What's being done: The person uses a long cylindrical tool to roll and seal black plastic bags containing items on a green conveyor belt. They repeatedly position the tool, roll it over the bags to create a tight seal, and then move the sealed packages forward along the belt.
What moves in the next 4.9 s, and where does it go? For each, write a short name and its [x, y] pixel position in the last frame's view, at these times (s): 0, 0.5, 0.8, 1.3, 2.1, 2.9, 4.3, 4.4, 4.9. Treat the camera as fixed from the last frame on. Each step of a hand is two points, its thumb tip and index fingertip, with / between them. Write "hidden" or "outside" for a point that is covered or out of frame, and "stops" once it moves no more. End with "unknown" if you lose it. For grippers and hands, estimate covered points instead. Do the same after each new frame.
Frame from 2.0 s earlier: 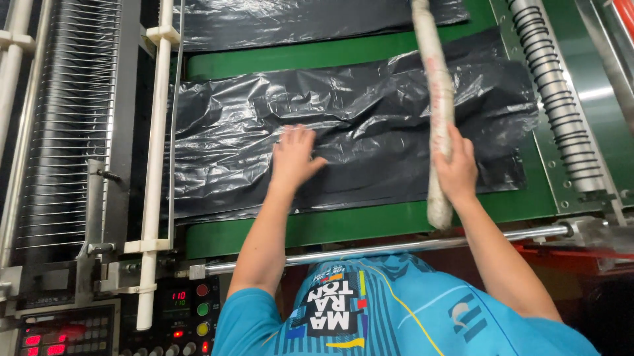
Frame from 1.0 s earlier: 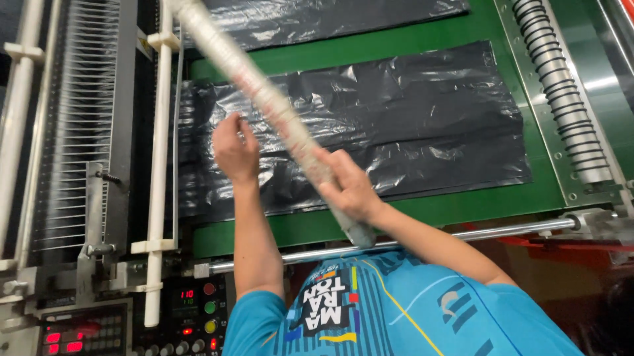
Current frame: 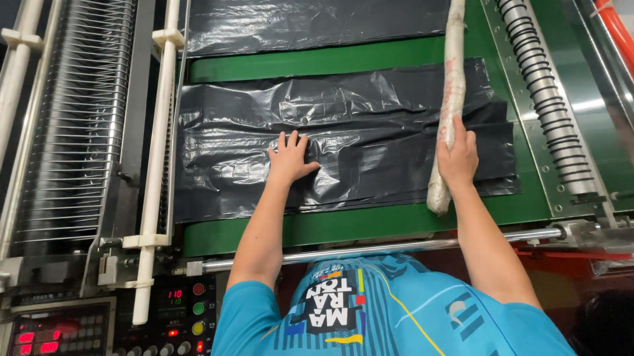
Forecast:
long white wrapped stick with red writing: [453, 94] [301, 110] [262, 119] [431, 98] [299, 105] [371, 41] [308, 42] [291, 73] [344, 105]
left hand: [317, 166]/[306, 139] [234, 120]/[224, 108] [222, 124]/[212, 115] [281, 150]/[258, 128] [225, 122]/[209, 107] [265, 124]/[265, 112] [236, 129]/[230, 117] [224, 129]/[216, 119] [281, 150]/[265, 129]
right hand: [441, 143]/[455, 117] [336, 189]/[335, 155] [316, 192]/[311, 159] [423, 156]/[437, 128] [333, 185]/[333, 148] [380, 169]/[393, 139] [353, 189]/[358, 158] [336, 195]/[338, 166] [366, 165]/[370, 142]

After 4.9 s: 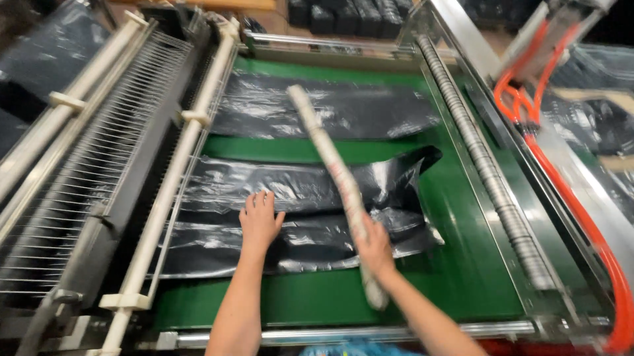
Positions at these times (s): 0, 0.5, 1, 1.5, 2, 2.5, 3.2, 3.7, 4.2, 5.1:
long white wrapped stick with red writing: [342, 183] [430, 175] [371, 140] [263, 150] [315, 162] [426, 184] [393, 162] [307, 159] [426, 186] [238, 143]
left hand: [283, 215]/[271, 196] [349, 269]/[354, 257] [345, 266]/[346, 260] [241, 178]/[233, 165] [277, 189]/[274, 173] [333, 235]/[324, 213] [345, 265]/[340, 259] [281, 198]/[271, 183] [334, 238]/[324, 213] [243, 187]/[224, 172]
right hand: [358, 237]/[362, 216] [422, 233]/[435, 212] [384, 214]/[388, 183] [320, 248]/[314, 212] [335, 240]/[337, 209] [421, 235]/[428, 211] [395, 233]/[402, 201] [343, 244]/[342, 214] [420, 233]/[429, 209] [344, 257]/[331, 222]

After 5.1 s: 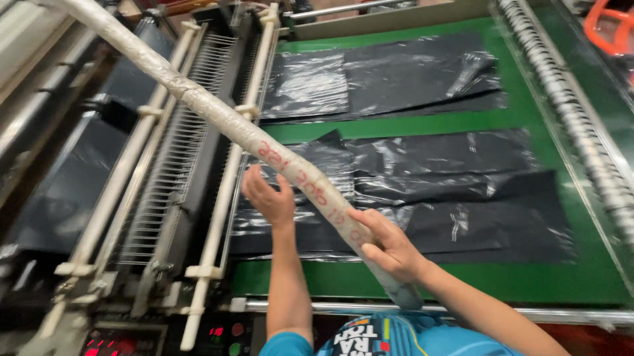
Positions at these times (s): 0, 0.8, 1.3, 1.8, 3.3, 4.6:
long white wrapped stick with red writing: [253, 141] [487, 155] [318, 144] [379, 142] [348, 156] [310, 160]
left hand: [278, 177]/[258, 165] [397, 244]/[395, 211] [291, 174]/[277, 162] [323, 189]/[310, 170] [305, 176]/[295, 162] [279, 173]/[265, 162]
right hand: [365, 245]/[351, 211] [484, 214]/[493, 188] [369, 239]/[363, 206] [403, 219]/[405, 190] [373, 228]/[373, 196] [354, 245]/[349, 210]

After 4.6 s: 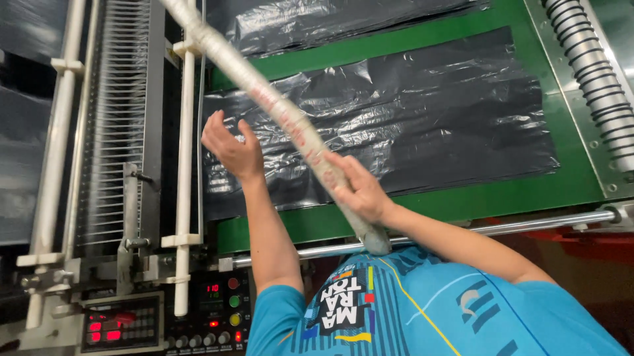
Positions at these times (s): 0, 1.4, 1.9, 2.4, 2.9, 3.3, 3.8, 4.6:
long white wrapped stick with red writing: [272, 104] [388, 77] [284, 94] [480, 78] [377, 84] [253, 111] [430, 85] [365, 96]
left hand: [241, 123]/[221, 112] [300, 122]/[275, 100] [274, 125]/[252, 109] [346, 157]/[330, 130] [293, 125]/[280, 110] [252, 127]/[236, 113] [312, 148]/[294, 125] [278, 128]/[263, 111]
right hand: [337, 192]/[326, 155] [397, 151]/[401, 116] [345, 178]/[337, 147] [471, 130]/[483, 100] [393, 155]/[397, 119] [332, 191]/[319, 160] [433, 138]/[440, 107] [385, 167]/[386, 133]

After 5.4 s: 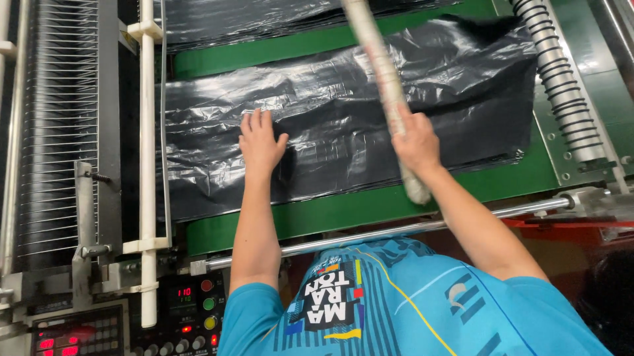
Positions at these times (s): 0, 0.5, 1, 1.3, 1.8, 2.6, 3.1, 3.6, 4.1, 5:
long white wrapped stick with red writing: [384, 77] [432, 76] [295, 92] [251, 99] [326, 59] [311, 57] [283, 76] [281, 90] [432, 74] [417, 87]
left hand: [285, 138]/[268, 114] [301, 145]/[287, 122] [236, 116]/[219, 101] [238, 115]/[222, 100] [257, 117]/[252, 104] [257, 116]/[259, 112] [234, 112]/[229, 103] [250, 122]/[239, 108] [336, 169]/[329, 133] [356, 170]/[357, 145]
right hand: [397, 135]/[399, 105] [430, 123]/[437, 94] [339, 170]/[333, 139] [325, 180]/[313, 153] [358, 158]/[361, 126] [355, 161]/[355, 130] [333, 169]/[329, 137] [323, 160]/[318, 131] [428, 131]/[437, 101] [420, 134]/[424, 101]

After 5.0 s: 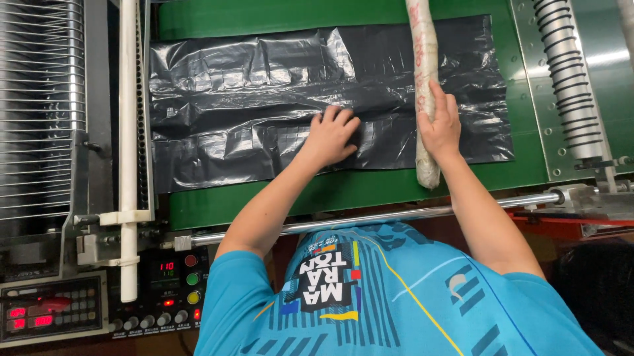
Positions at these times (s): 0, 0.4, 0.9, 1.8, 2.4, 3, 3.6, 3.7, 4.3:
long white wrapped stick with red writing: [425, 64] [391, 66] [293, 66] [355, 73] [287, 80] [436, 73] [387, 70] [349, 71] [396, 71]
left hand: [352, 149]/[355, 123] [312, 103]/[309, 78] [246, 87]/[233, 73] [272, 95]/[256, 68] [231, 84]/[215, 66] [337, 135]/[328, 104] [285, 93]/[280, 76] [245, 74]/[237, 64] [311, 119]/[297, 89]
right hand: [422, 115]/[431, 80] [389, 122]/[398, 86] [325, 140]/[323, 107] [356, 135]/[363, 100] [325, 151]/[319, 120] [425, 116]/[442, 82] [388, 127]/[396, 95] [369, 143]/[369, 112] [393, 123]/[402, 91]

